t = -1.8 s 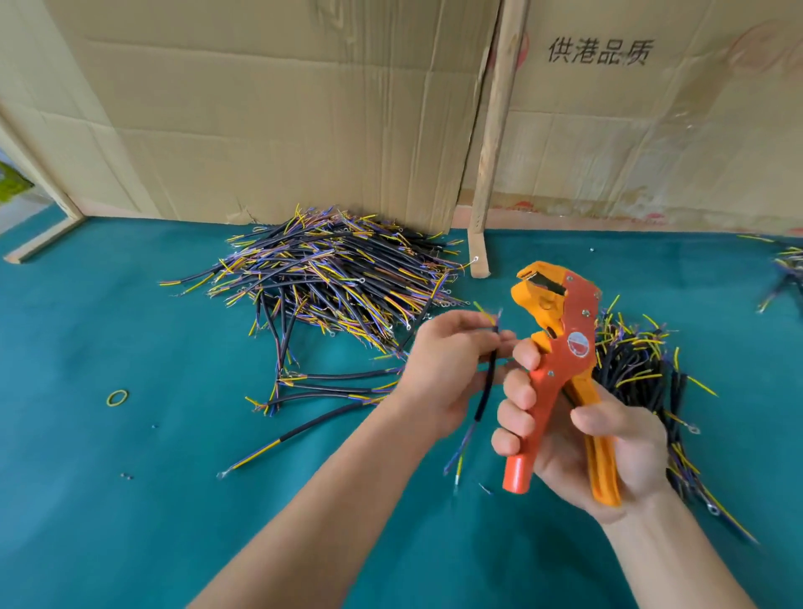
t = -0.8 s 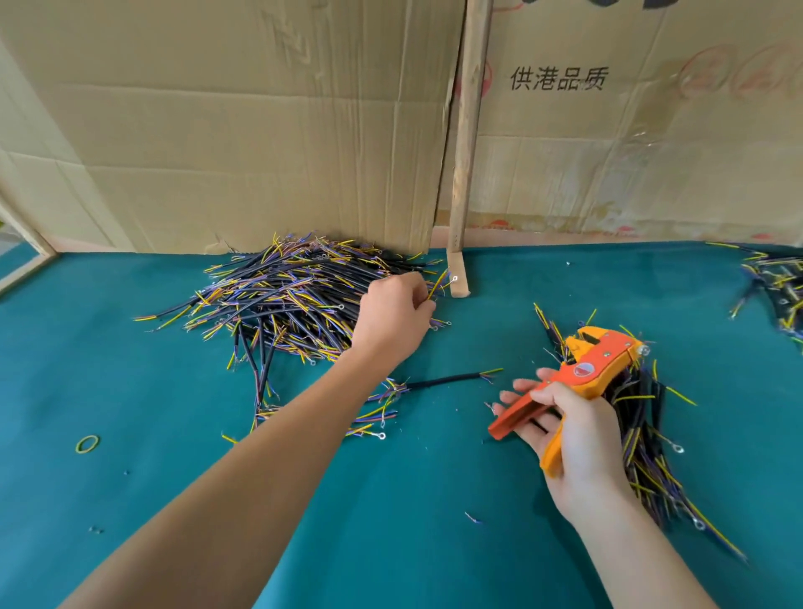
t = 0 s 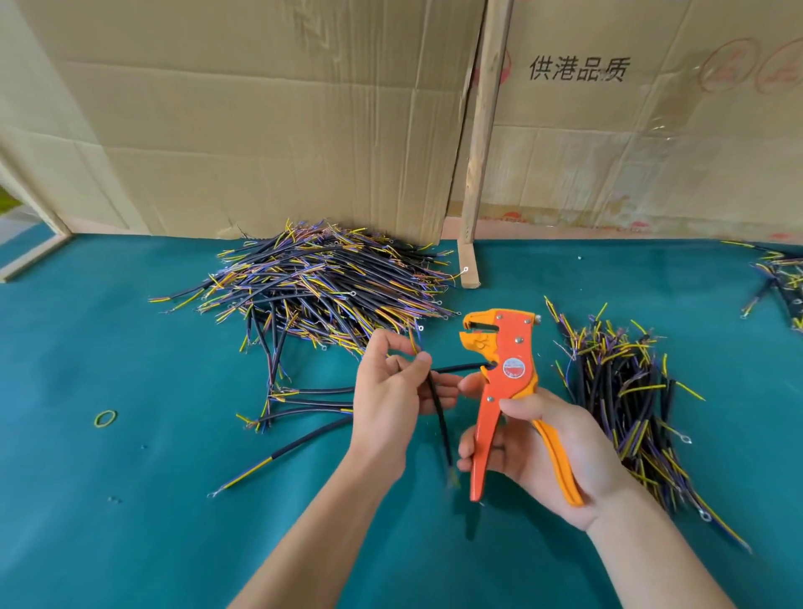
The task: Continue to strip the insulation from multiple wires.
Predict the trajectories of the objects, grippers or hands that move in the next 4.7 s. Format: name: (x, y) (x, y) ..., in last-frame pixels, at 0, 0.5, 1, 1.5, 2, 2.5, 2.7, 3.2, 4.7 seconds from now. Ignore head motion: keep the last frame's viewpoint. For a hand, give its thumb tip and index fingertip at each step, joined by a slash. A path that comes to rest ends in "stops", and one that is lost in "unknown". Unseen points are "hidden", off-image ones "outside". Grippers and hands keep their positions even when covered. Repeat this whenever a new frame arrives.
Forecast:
orange wire stripper: (512, 377) (517, 380) (550, 364) (549, 363) (522, 375) (498, 386) (512, 380) stops
black wire with coloured ends: (438, 404) (425, 358) (424, 375) (439, 383) (434, 434) (440, 441) (429, 447) (288, 490) hidden
black wire with coloured ends: (307, 438) (307, 438) (307, 438) (307, 438) (307, 438) (307, 438) (307, 438) (268, 485) hidden
left hand: (422, 358)/(416, 357) (387, 327)/(376, 329) (386, 368)/(361, 373) (463, 373)/(479, 359) (449, 385)/(462, 378) (449, 386)/(464, 369) (434, 385)/(446, 375) (310, 483)/(323, 492) (409, 376)/(421, 359)
right hand: (492, 409)/(454, 391) (504, 401)/(455, 394) (553, 375)/(483, 356) (560, 371)/(481, 358) (504, 397)/(459, 381) (482, 406)/(439, 392) (490, 402)/(451, 386) (484, 407)/(452, 396) (486, 402)/(455, 389)

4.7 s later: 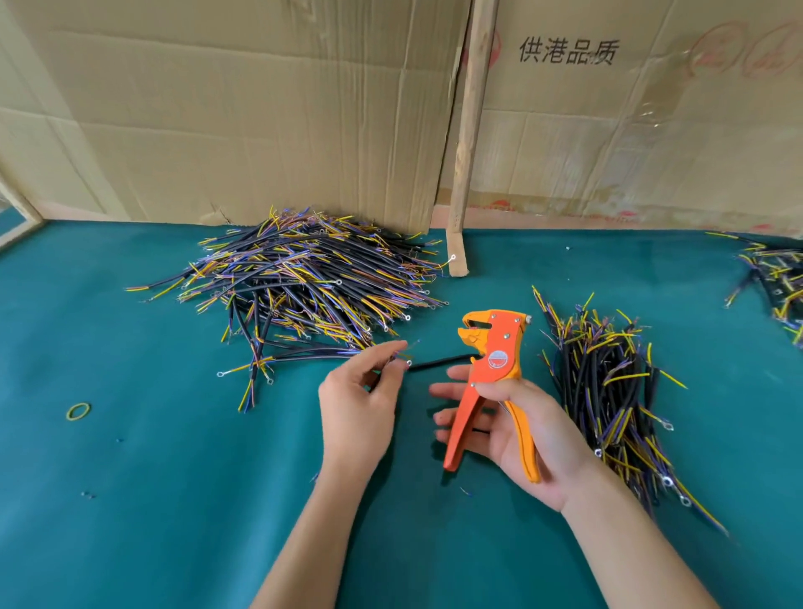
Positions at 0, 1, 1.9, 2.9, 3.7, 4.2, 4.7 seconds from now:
orange wire stripper: (497, 369) (518, 361) (505, 357) (561, 340) (518, 340) stops
black wire with coloured ends: (435, 364) (410, 328) (402, 380) (455, 305) (448, 307) stops
left hand: (397, 364)/(409, 348) (390, 364)/(407, 355) (420, 366)/(445, 353) (442, 324)/(462, 312) (451, 322)/(466, 321) stops
right hand: (473, 390)/(443, 377) (500, 377)/(459, 361) (481, 370)/(446, 360) (529, 358)/(504, 339) (502, 359)/(464, 351) (499, 371)/(465, 357) (494, 364)/(469, 362)

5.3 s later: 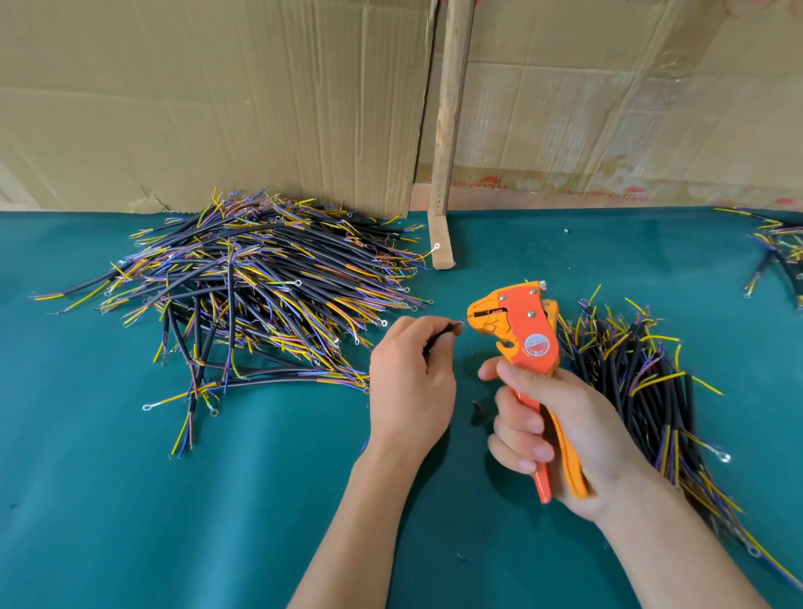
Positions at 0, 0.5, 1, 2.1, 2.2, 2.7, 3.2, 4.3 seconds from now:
orange wire stripper: (534, 357) (523, 362) (514, 368) (519, 368) (520, 368) (519, 368) (524, 367) (533, 361)
black wire with coloured ends: (430, 343) (417, 338) (429, 323) (441, 327) (441, 328) (440, 328) (441, 328) (477, 310)
left hand: (441, 334)/(457, 331) (426, 326)/(439, 300) (445, 328)/(447, 304) (452, 334)/(456, 312) (453, 334)/(456, 313) (453, 334)/(455, 315) (451, 336)/(454, 317) (459, 311)/(494, 292)
right hand: (490, 377)/(471, 384) (489, 402)/(472, 386) (475, 411)/(454, 394) (475, 406)/(472, 397) (475, 407)/(472, 397) (476, 403)/(477, 402) (481, 385)/(490, 400) (485, 398)/(470, 365)

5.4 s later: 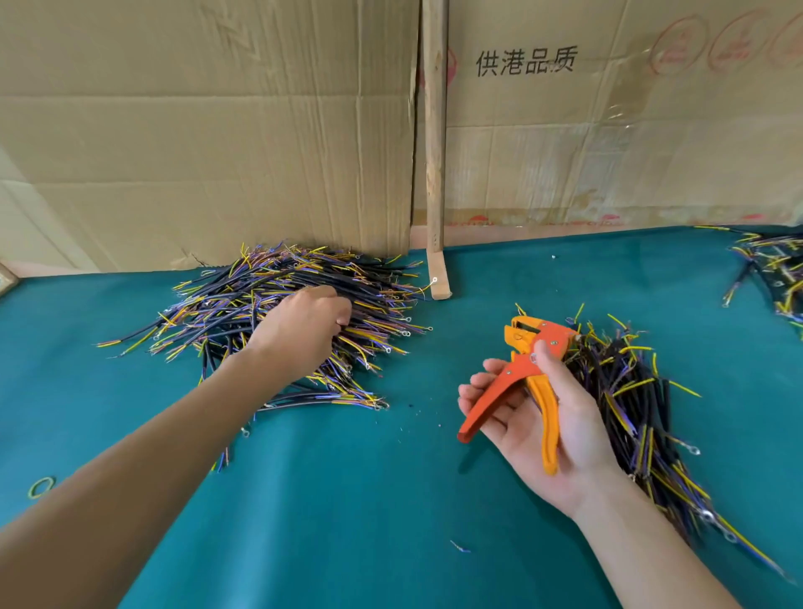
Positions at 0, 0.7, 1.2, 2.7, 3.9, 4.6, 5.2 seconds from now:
orange wire stripper: (527, 370) (522, 373) (527, 374) (555, 364) (522, 369) stops
black wire with coloured ends: hidden (470, 382) (468, 356) (455, 393) (448, 397) (442, 414) (440, 423)
left hand: (325, 320)/(340, 322) (451, 378)/(470, 372) (405, 382)/(420, 384) (471, 368)/(475, 345) (462, 346)/(466, 342) (461, 344)/(463, 342) (466, 348)/(463, 342)
right hand: (534, 342)/(482, 363) (474, 415)/(469, 379) (481, 411)/(473, 374) (514, 388)/(506, 365) (495, 403)/(469, 385) (486, 409)/(471, 397) (484, 397)/(474, 397)

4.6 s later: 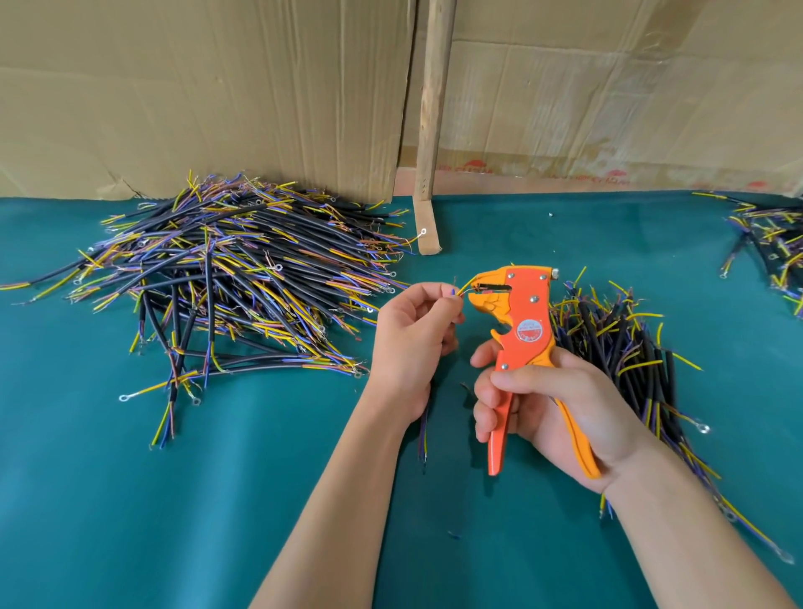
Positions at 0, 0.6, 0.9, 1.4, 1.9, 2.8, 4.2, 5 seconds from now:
black wire with coloured ends: (430, 383) (428, 392) (428, 389) (435, 365) (435, 363) (434, 360) (431, 386) (428, 410)
left hand: (456, 304)/(460, 302) (461, 309)/(459, 302) (460, 308)/(457, 297) (458, 305)/(457, 299) (460, 306)/(458, 301) (453, 311)/(456, 290) (465, 308)/(451, 274) (464, 316)/(457, 278)
right hand: (488, 380)/(470, 366) (487, 367)/(473, 366) (487, 354)/(476, 366) (482, 367)/(482, 362) (480, 375)/(494, 372) (488, 382)/(477, 358) (488, 359)/(468, 334) (492, 356)/(472, 353)

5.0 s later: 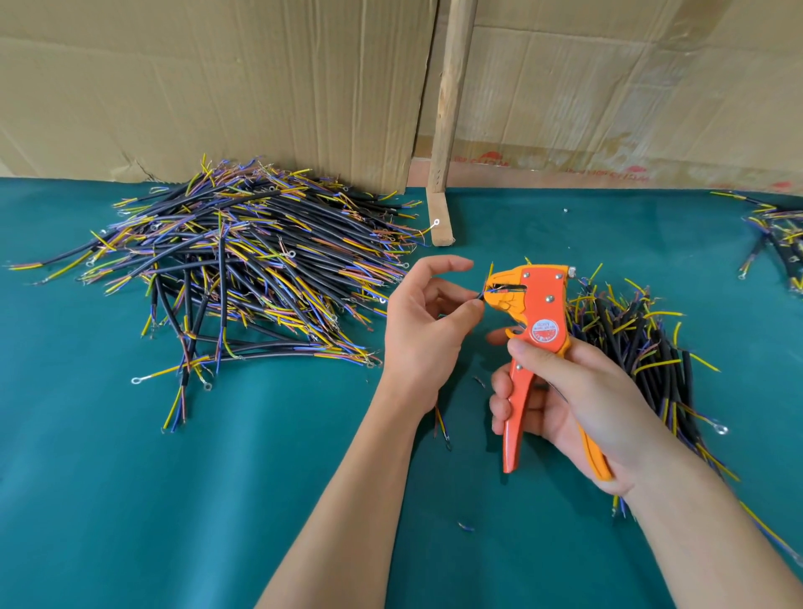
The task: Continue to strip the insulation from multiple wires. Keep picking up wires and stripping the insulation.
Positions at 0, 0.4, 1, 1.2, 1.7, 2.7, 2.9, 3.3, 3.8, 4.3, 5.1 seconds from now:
orange wire stripper: (542, 342) (543, 342) (546, 341) (554, 336) (551, 338) (519, 342) (551, 336) (566, 332) (566, 337) (576, 334) (560, 332)
black wire with coloured ends: (439, 402) (438, 403) (435, 404) (436, 402) (447, 359) (363, 256) hidden hidden hidden hidden hidden
black wire with coloured ends: hidden hidden hidden hidden hidden hidden hidden hidden (467, 325) (463, 300) (465, 263)
left hand: (478, 309)/(473, 270) (478, 307)/(472, 270) (475, 312)/(470, 270) (478, 312)/(468, 277) (460, 298)/(468, 283) (346, 257)/(360, 254) (347, 265)/(356, 259) (360, 230)/(372, 229) (473, 328)/(492, 324) (465, 317)/(475, 283) (466, 311)/(470, 282)
right hand: (509, 349)/(486, 346) (509, 346)/(490, 350) (509, 341)/(496, 353) (515, 333)/(496, 346) (521, 352)/(492, 332) (503, 358)/(466, 339) (530, 349)/(491, 327) (544, 347)/(509, 320) (550, 373)/(516, 318) (573, 366)/(525, 307) (557, 355)/(509, 308)

